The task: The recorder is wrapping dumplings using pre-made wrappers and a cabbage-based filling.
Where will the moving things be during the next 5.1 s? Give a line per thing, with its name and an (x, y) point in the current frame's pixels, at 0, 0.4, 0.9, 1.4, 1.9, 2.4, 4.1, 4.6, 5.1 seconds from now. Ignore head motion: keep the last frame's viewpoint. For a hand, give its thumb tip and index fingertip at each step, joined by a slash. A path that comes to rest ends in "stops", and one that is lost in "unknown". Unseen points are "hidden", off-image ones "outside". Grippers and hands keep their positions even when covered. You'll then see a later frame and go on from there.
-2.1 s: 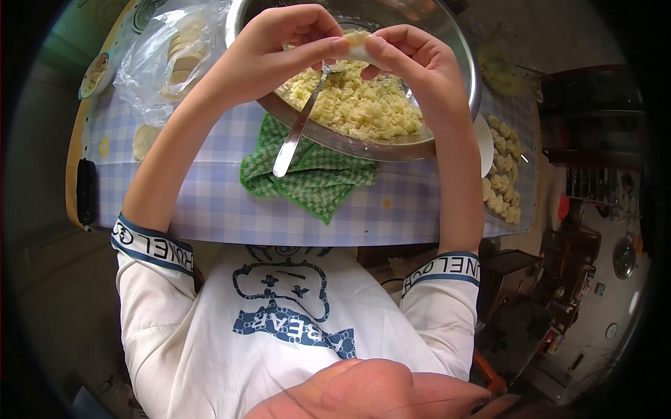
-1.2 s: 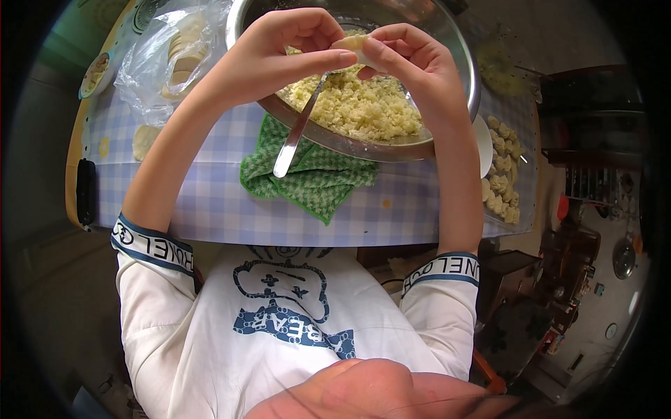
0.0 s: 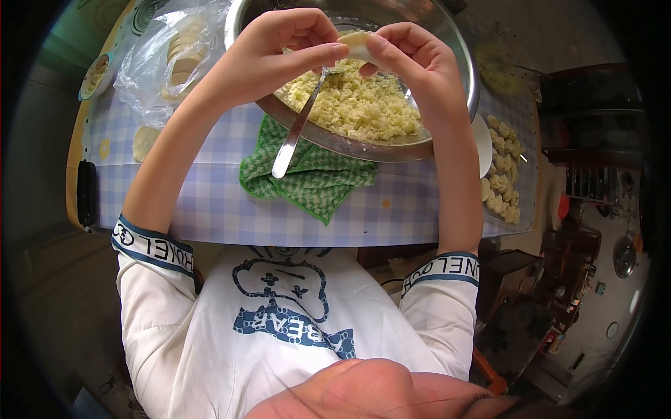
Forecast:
pale half-moon dumpling: (356, 47) (356, 47) (357, 44) (355, 48) (352, 52) stops

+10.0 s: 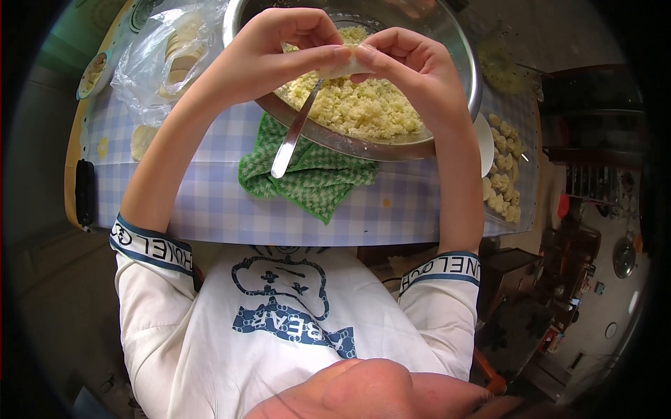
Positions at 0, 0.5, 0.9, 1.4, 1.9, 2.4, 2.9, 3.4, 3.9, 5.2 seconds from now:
pale half-moon dumpling: (350, 61) (352, 62) (352, 61) (349, 62) (348, 62) (349, 62) (347, 61) (348, 50) stops
right hand: (365, 53)/(357, 49) (365, 53)/(358, 51) (365, 55)/(358, 50) (362, 57)/(358, 53) (362, 57)/(360, 53) (363, 55)/(359, 50) (363, 54)/(359, 49) (374, 48)/(365, 44) stops

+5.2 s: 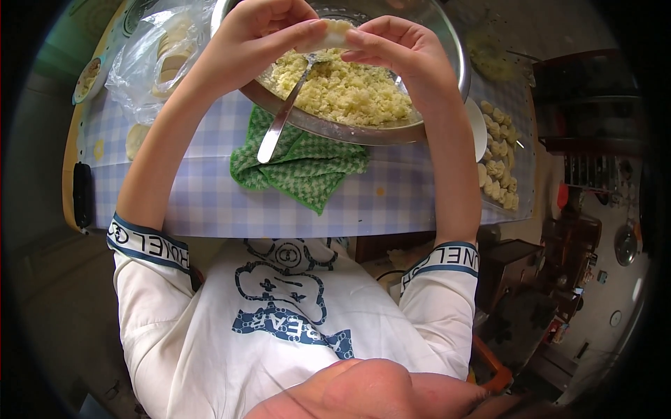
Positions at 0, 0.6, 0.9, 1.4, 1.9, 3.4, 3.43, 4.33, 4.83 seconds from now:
pale half-moon dumpling: (331, 36) (333, 36) (333, 36) (332, 35) (336, 34) (336, 49) (335, 48) (336, 49) (331, 54)
left hand: (317, 29)/(319, 28) (317, 29)/(318, 29) (319, 28)/(319, 29) (317, 28)/(318, 28) (312, 32)/(316, 30) (318, 40)/(324, 34) (319, 40)/(324, 34) (322, 41)/(323, 38) (321, 44)/(324, 41)
right hand: (358, 36)/(350, 32) (358, 36)/(351, 35) (358, 35)/(350, 34) (358, 35)/(349, 35) (361, 34)/(354, 35) (355, 41)/(344, 39) (356, 41)/(344, 39) (352, 41)/(344, 40) (345, 46)/(338, 46)

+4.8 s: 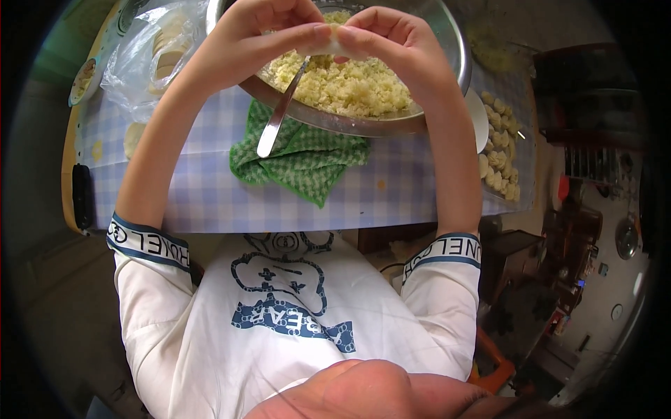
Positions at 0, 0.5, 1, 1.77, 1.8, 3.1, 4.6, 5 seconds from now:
left hand: (321, 33)/(323, 31) (309, 19)/(317, 16) (332, 31)/(331, 27) (320, 38)/(316, 34) (320, 38)/(316, 34) (320, 36)/(316, 37) (326, 36)/(319, 37) (327, 33)/(324, 33)

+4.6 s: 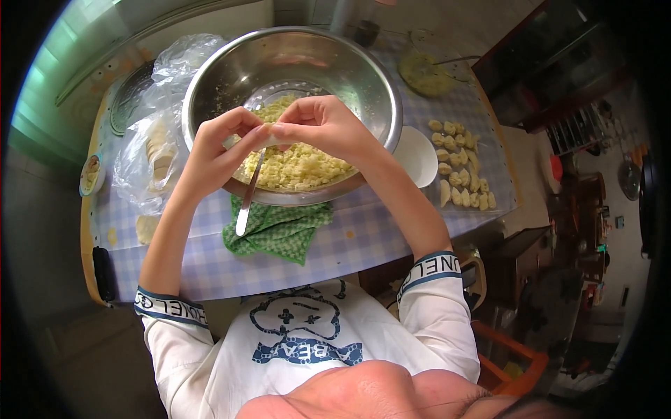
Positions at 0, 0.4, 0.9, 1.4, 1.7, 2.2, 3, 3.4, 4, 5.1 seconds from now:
pale half-moon dumpling: (269, 136) (273, 135) (274, 135) (276, 136) (276, 135) (275, 136) (274, 135) (275, 136) (265, 128) (262, 121)

